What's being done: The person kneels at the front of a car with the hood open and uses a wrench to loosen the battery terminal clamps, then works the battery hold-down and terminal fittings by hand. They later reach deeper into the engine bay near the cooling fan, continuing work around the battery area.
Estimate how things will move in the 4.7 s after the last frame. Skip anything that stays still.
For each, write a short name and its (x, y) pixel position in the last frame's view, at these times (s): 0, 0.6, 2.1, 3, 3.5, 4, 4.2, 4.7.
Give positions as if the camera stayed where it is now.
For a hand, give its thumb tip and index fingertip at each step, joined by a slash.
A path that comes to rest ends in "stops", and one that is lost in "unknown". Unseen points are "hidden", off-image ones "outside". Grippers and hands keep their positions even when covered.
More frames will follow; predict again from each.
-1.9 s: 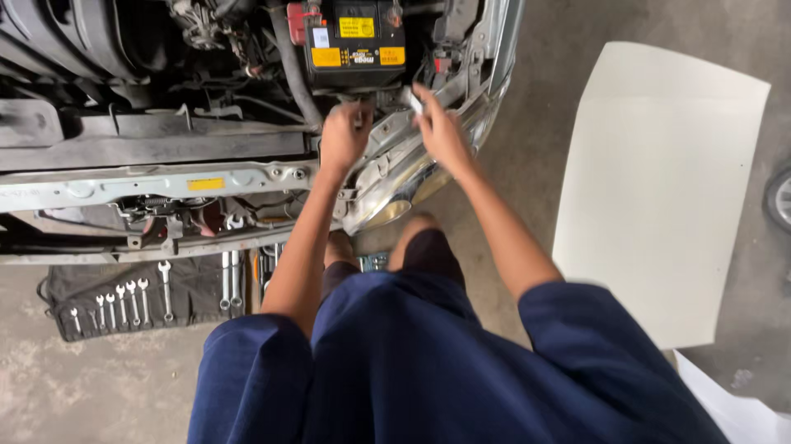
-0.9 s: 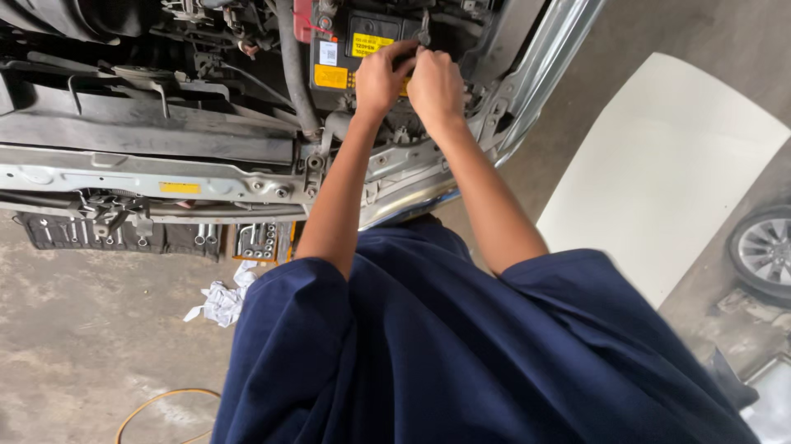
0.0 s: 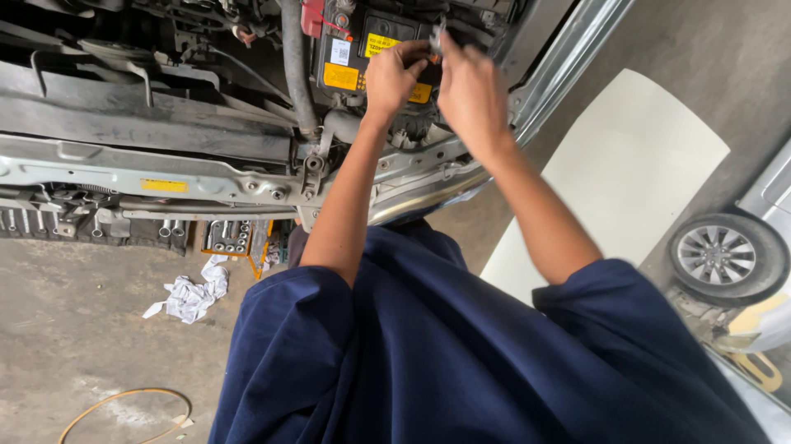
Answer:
silver combination wrench: (442, 52) hidden hidden (444, 85) stops
left hand: (432, 55)/(433, 31) (437, 58)/(438, 34) (440, 64)/(435, 47) (441, 67)/(440, 54) (441, 69)/(437, 53) (442, 68)/(441, 56) stops
right hand: (446, 64)/(440, 39) (435, 68)/(435, 63) (434, 59)/(440, 53) (443, 101)/(443, 70) (424, 56)/(426, 56) unknown

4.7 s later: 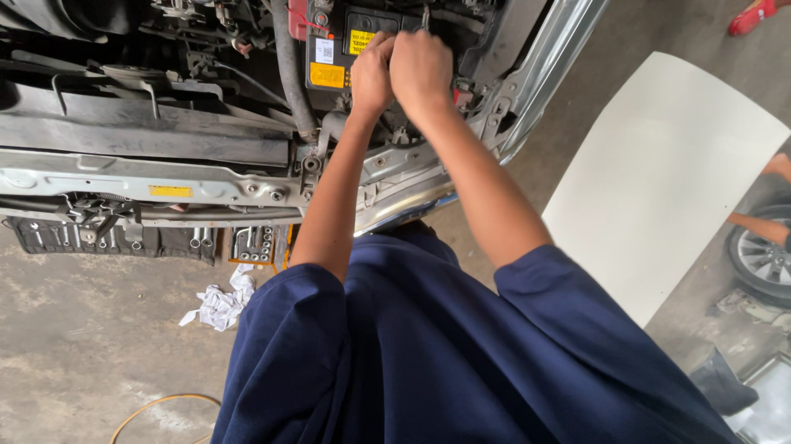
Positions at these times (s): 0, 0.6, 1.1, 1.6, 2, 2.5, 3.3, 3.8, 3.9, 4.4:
left hand: (414, 44)/(416, 28) (421, 47)/(419, 34) (417, 46)/(414, 37) (416, 51)/(415, 35) (416, 49)/(411, 31) (417, 46)/(411, 37) (405, 40)/(396, 26) (399, 51)/(395, 38) (398, 48)/(397, 37) (397, 45)/(397, 35)
right hand: (402, 46)/(405, 50) (434, 69)/(428, 45) (409, 51)/(413, 47) (421, 77)/(420, 59) (424, 89)/(423, 54) (481, 6)/(482, 6) (421, 56)/(413, 37) (424, 59)/(411, 43) (420, 59)/(408, 52) (428, 58)/(414, 50)

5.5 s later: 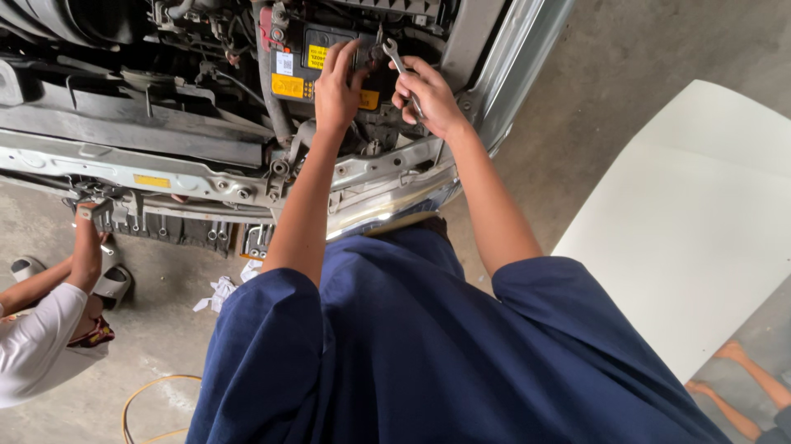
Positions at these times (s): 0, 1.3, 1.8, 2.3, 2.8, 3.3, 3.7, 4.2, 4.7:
left hand: (371, 67)/(367, 44) (368, 61)/(370, 49) (369, 58)/(370, 47) (369, 54)/(369, 43) stops

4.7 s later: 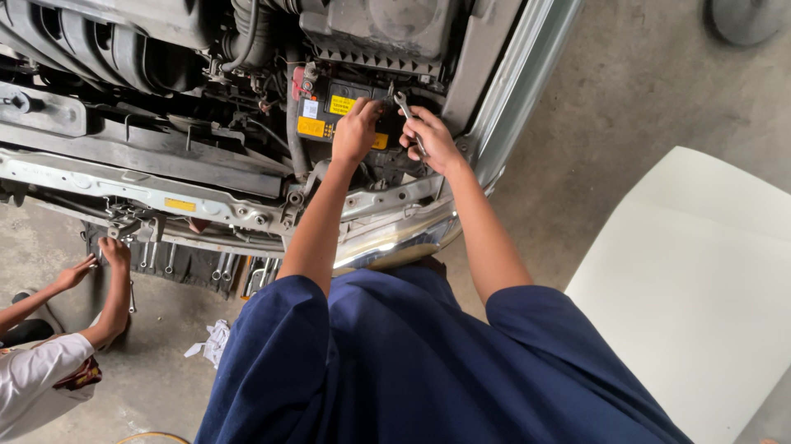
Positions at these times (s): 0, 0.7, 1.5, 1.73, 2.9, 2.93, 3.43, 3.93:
left hand: (381, 112)/(383, 103) (382, 109)/(381, 102) (383, 113)/(383, 101) (384, 109)/(384, 101) (394, 97)/(381, 87) (395, 98)/(379, 87) (391, 99)/(390, 112) (389, 111)/(386, 112)
right hand: (409, 118)/(400, 113) (409, 117)/(400, 111) (409, 114)/(402, 107) (402, 108)/(405, 111) (390, 98)/(396, 99) (390, 98)/(397, 100) (390, 101)/(396, 104) (406, 126)/(406, 118)

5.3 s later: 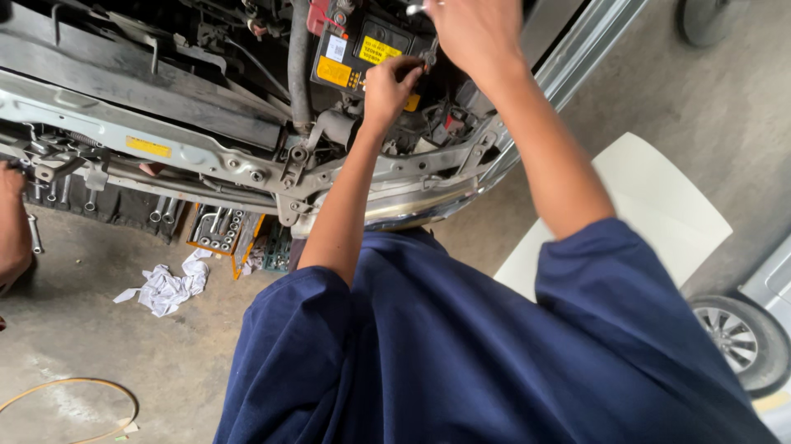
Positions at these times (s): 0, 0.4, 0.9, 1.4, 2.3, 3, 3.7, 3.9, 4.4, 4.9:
silver combination wrench: (433, 5) (436, 69) (435, 65) (443, 68) (436, 33) (452, 33) (441, 49) (445, 56) (408, 86) (362, 56)
left hand: (421, 65)/(420, 55) (420, 69)/(419, 57) (419, 65)/(419, 56) (413, 66)/(414, 56) (430, 69)/(417, 48) (442, 65)/(427, 56) (424, 68)/(420, 57) (429, 82)/(417, 57) (326, 58)/(319, 33) (349, 35)/outside
right hand: (428, 3)/(442, 8) (424, 58)/(424, 70) (422, 57)/(422, 53) (423, 61)/(423, 68) (420, 17)/(431, 31) (435, 22)/(444, 39) (426, 34)/(433, 50) (430, 35)/(429, 56) (407, 90)/(404, 64) (356, 67)/(362, 36)

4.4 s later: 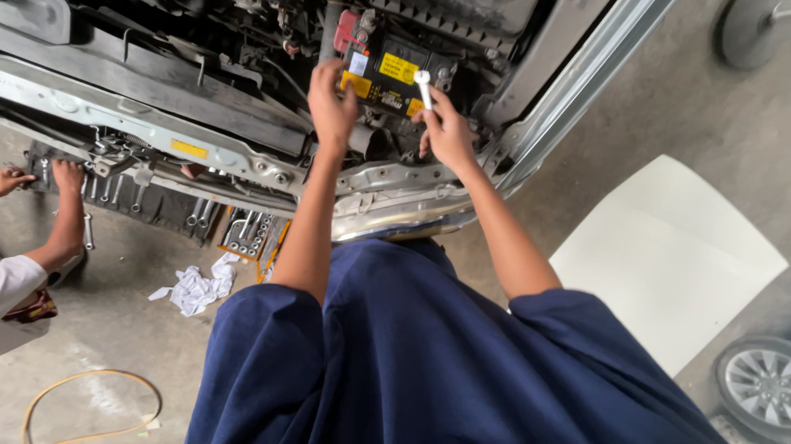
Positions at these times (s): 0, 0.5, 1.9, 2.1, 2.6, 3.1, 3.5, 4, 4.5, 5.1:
silver combination wrench: (428, 102) (386, 75) hidden hidden (381, 75) (389, 49) (384, 35) (395, 51) (375, 83) (406, 56)
left hand: (352, 76)/(346, 54) (374, 56)/(363, 16) (389, 54)/outside (391, 62)/(371, 3) (383, 51)/(365, 3) (382, 48)/(366, 2) (389, 51)/(364, 1) (397, 55)/outside (386, 52)/(367, 11) (397, 57)/(370, 9)
right hand: (426, 106)/(424, 83) (379, 85)/(386, 57) (399, 55)/(410, 56) (385, 67)/(395, 57) (372, 57)/(368, 67) (380, 27)/(371, 38) (369, 12)/(360, 25) (380, 35)/(376, 55) (367, 84)/(369, 94) (429, 18)/(428, 38)

